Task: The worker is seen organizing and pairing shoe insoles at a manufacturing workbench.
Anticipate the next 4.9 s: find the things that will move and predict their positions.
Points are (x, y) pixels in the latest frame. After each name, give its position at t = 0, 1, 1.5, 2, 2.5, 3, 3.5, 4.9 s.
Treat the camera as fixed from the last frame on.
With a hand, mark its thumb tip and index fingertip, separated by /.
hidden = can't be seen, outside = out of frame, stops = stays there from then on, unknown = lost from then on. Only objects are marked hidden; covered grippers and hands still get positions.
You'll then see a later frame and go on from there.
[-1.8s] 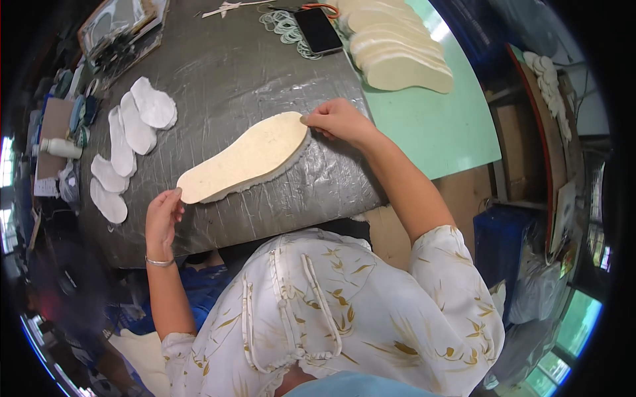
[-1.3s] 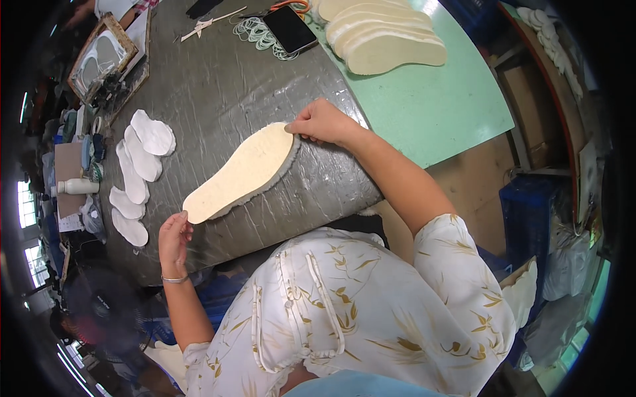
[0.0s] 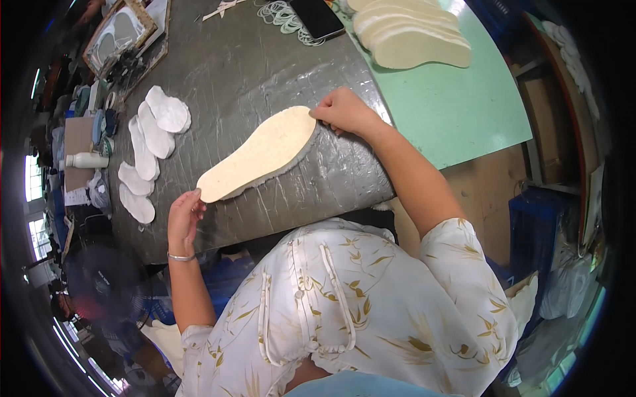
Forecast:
left hand: (197, 191)/(200, 196) (206, 182)/(213, 185) (210, 184)/(218, 185) (214, 183)/(222, 183) (218, 175)/(228, 176) (212, 186)/(213, 177) (228, 183)/(234, 181) (270, 196)/(238, 163)
right hand: (314, 115)/(322, 121) (316, 110)/(326, 114) (318, 109)/(328, 115) (316, 105)/(331, 104) (246, 183)/(222, 159) (242, 183)/(223, 158) (243, 181)/(225, 158) (265, 196)/(244, 164)

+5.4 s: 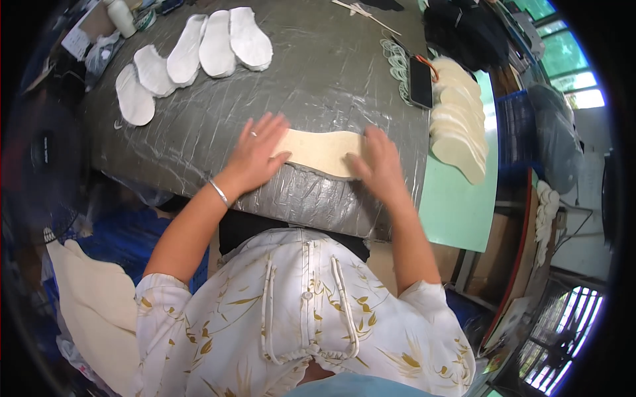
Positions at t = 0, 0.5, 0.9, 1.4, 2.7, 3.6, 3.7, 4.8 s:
cream insole with white fleece backing: (318, 152) (319, 171) (319, 183) (322, 178) (332, 155) (328, 153) (329, 154) (338, 156)
left hand: (286, 161)/(284, 125) (261, 168)/(260, 142) (265, 180)/(266, 163) (344, 196)/(353, 175) (332, 172)/(349, 147) (307, 158)/(306, 123) (307, 158)/(306, 122) (312, 170)/(312, 123)
right hand: (348, 163)/(367, 132) (374, 191)/(379, 172) (365, 204)/(373, 169) (364, 202)/(371, 174) (309, 151)/(322, 121) (340, 155)/(355, 130) (340, 154)/(356, 129) (368, 163)/(385, 144)

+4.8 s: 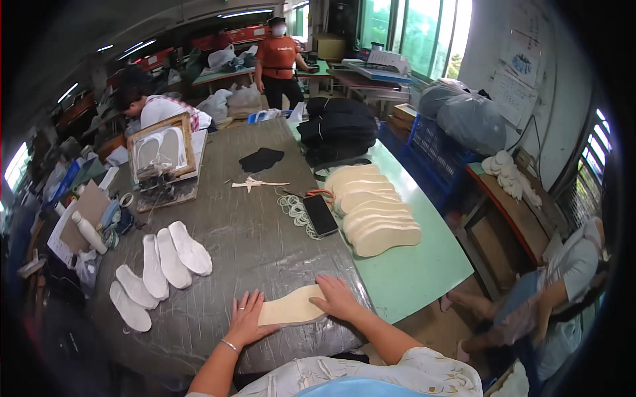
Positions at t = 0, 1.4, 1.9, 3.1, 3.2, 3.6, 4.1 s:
cream insole with white fleece backing: (290, 309) (308, 272) (373, 258) (391, 248) (389, 248) (387, 252) (385, 258)
stack of cream fleece-lined insoles: (372, 209) (372, 209) (372, 209) (368, 215) (370, 217) (370, 221) (373, 235)
left hand: (278, 328)/(260, 296) (311, 280)/(324, 273) (327, 315)/(319, 294) (374, 258)/(371, 239) (375, 259)/(370, 226) (376, 262)/(367, 234) (378, 266)/(373, 231)
right hand: (313, 300)/(319, 278) (322, 309)/(325, 278) (399, 255)/(392, 251) (376, 225)/(375, 215) (376, 221)/(374, 216) (370, 210)/(373, 197) (368, 210)/(370, 192)

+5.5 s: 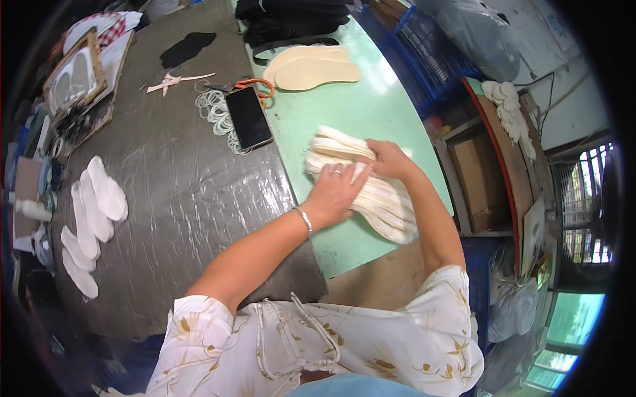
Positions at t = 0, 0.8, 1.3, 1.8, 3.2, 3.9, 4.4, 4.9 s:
stack of cream fleece-lined insoles: (360, 184) (214, 254) (215, 250) (208, 250) (216, 240) (218, 239) (222, 236) (221, 231)
single cream fleece-lined insole: hidden (167, 192) (182, 181) (199, 163) (309, 76) stops
left hand: (349, 209)/(369, 166) (219, 285)/(190, 228) (214, 282)/(189, 219) (209, 275)/(191, 218) (208, 268)/(199, 195) (205, 256)/(198, 181) (209, 263)/(204, 184) (212, 263)/(216, 187)
right hand: (358, 162)/(367, 153) (175, 199)/(185, 191) (206, 189)/(205, 174) (209, 168)/(210, 162) (240, 206)/(236, 189) (250, 217)/(245, 162) (258, 218)/(268, 157) (258, 207)/(275, 172)

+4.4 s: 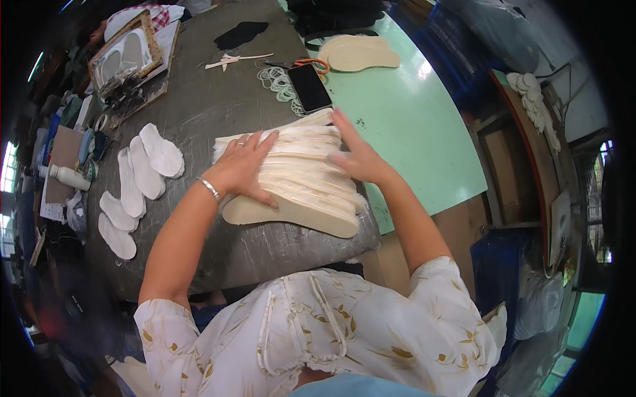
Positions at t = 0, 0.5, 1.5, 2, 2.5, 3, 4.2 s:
stack of cream fleece-lined insoles: (291, 176) (288, 175) (274, 198) (269, 193) (267, 196) (260, 195) (245, 182)
left hand: (271, 208)/(274, 135) (274, 208)/(285, 137) (275, 185)/(274, 159) (271, 155)/(268, 152) (248, 168)/(258, 153) (277, 224)/(252, 161) (244, 199)/(231, 165)
right hand: (327, 161)/(335, 113) (322, 158)/(336, 132) (287, 223)/(266, 165) (289, 223)/(272, 168) (285, 220)/(274, 167) (280, 203)/(265, 159) (280, 131)/(283, 103)

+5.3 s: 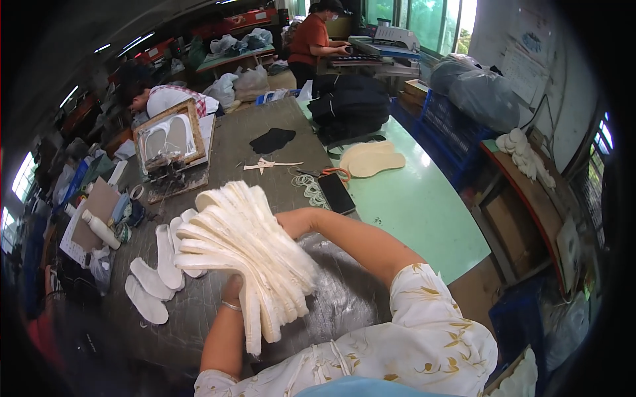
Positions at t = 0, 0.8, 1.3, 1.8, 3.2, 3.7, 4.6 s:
stack of cream fleece-lined insoles: (246, 256) (270, 249) (315, 249) (326, 228) (347, 221) (377, 252) (421, 200)
pale green rubber band: hidden (299, 186) (314, 183) (337, 246) hidden hidden hidden
left hand: (249, 264)/(253, 234) (268, 279)/(258, 242) (304, 282)/(306, 240) (323, 242)/(315, 223) (388, 211)/(383, 207) (399, 284)/(404, 247) (295, 298)/(287, 280)
right hand: (274, 245)/(265, 239) (306, 172)/(297, 176) (329, 178)/(312, 169) (352, 262)/(343, 256) (410, 266)/(408, 232) (415, 269)/(400, 253) (446, 256)/(445, 252)

